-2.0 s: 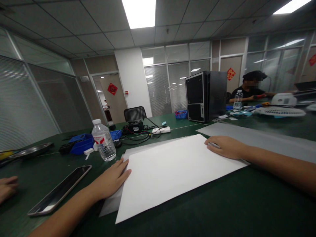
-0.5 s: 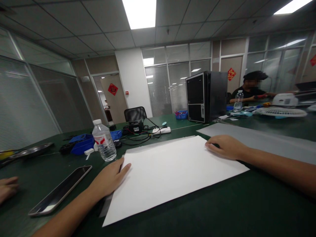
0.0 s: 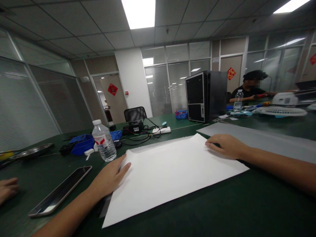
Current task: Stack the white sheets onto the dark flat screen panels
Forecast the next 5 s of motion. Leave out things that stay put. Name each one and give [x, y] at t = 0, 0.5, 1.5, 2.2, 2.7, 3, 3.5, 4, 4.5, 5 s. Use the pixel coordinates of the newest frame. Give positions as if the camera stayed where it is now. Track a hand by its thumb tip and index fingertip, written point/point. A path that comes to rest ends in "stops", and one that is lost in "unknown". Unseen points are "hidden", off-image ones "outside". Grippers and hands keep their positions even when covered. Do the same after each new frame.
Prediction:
left hand: [129, 163]/[126, 155] [132, 164]/[133, 156] [134, 167]/[135, 158] [133, 171]/[135, 157] [132, 172]/[132, 154] stops

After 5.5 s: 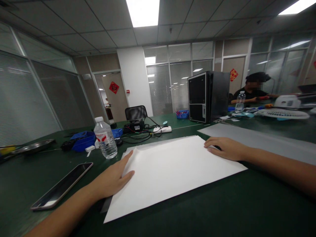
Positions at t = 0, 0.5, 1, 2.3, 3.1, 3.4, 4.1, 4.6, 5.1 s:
right hand: [209, 150]/[204, 148] [209, 150]/[204, 149] [209, 150]/[204, 148] [208, 149]/[204, 148] [209, 143]/[210, 145] [209, 140]/[214, 145] [225, 195]/[194, 158] [219, 183]/[196, 161] [213, 178]/[194, 158]

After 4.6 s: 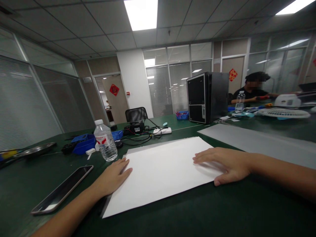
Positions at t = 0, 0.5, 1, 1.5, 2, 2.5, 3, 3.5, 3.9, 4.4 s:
white sheet: [167, 169] [168, 167] [170, 161] [169, 162] [169, 163] [164, 167] stops
translucent gray film sheet: [158, 145] [158, 145] [158, 145] [141, 199] [139, 205] [135, 210] [142, 207] [142, 207] [148, 205] [141, 206]
left hand: [131, 168]/[129, 160] [134, 166]/[130, 159] [132, 164]/[130, 159] [130, 162]/[129, 157] [127, 160]/[128, 160] [127, 161]/[127, 160] [132, 168]/[133, 161] [133, 226]/[149, 174] [135, 225]/[152, 175] [130, 218]/[148, 180]
right hand: [219, 185]/[196, 162] [213, 180]/[194, 160] [209, 174]/[194, 156] [209, 173]/[194, 156] [208, 174]/[194, 157] [206, 177]/[192, 163] [210, 186]/[191, 166] [210, 186]/[191, 165] [210, 185]/[192, 165] [213, 185]/[193, 165]

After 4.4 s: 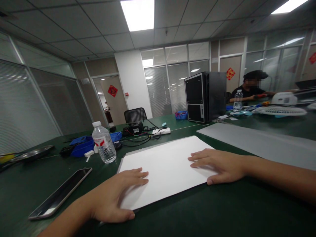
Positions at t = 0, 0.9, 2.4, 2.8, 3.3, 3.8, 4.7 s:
translucent gray film sheet: [261, 140] [261, 140] hidden [245, 142] [203, 150] [194, 152] [185, 155]
translucent gray film sheet: [138, 209] [136, 151] stops
left hand: [129, 221]/[146, 181] [127, 163]/[124, 160] [132, 168]/[131, 162] [131, 169]/[131, 162] [131, 169]/[131, 162] [131, 170]/[131, 163] [131, 172]/[132, 164]
right hand: [211, 185]/[191, 166] [202, 152]/[200, 146] unknown

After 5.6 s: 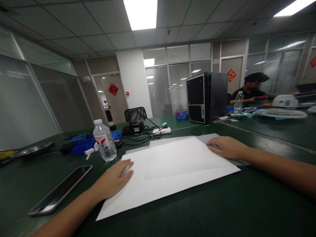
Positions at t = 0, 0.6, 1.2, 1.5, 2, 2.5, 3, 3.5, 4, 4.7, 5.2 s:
translucent gray film sheet: [186, 155] [186, 155] [186, 155] [186, 155] [186, 155] [186, 155] [186, 156] [186, 155] [186, 155] [186, 156] [179, 159]
right hand: [209, 147]/[207, 146] [209, 147]/[207, 146] [209, 148]/[207, 146] [209, 148]/[207, 146] [209, 148]/[206, 146] [209, 148]/[207, 147] [209, 148]/[206, 147] [209, 148]/[206, 146] [209, 148]/[206, 146] [209, 144]/[212, 140] [207, 144]/[207, 142]

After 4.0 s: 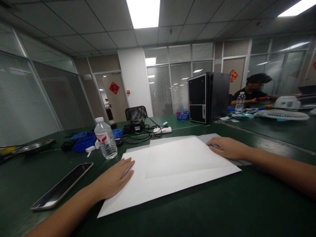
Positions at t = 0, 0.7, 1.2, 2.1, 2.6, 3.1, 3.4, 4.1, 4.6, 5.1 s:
white sheet: [165, 170] [165, 170] [165, 170] [166, 169] [166, 169] [166, 168] [167, 168] [167, 166] stops
translucent gray film sheet: [187, 155] [187, 155] [179, 159] [170, 167] [169, 168] [168, 167] stops
left hand: [134, 171]/[134, 161] [134, 171]/[134, 161] [135, 171]/[134, 161] [136, 175]/[135, 160] [132, 174]/[136, 161] [134, 206]/[145, 168] [131, 215]/[145, 170] [129, 206]/[141, 168] [129, 197]/[140, 167] [131, 163]/[133, 156]
right hand: [210, 148]/[207, 146] [210, 144]/[213, 140] [208, 143]/[208, 142] [204, 148]/[202, 145] [208, 145]/[208, 144] [208, 157]/[200, 147] [218, 179]/[196, 155] [221, 187]/[195, 160] [219, 182]/[197, 163] [214, 166]/[198, 150]

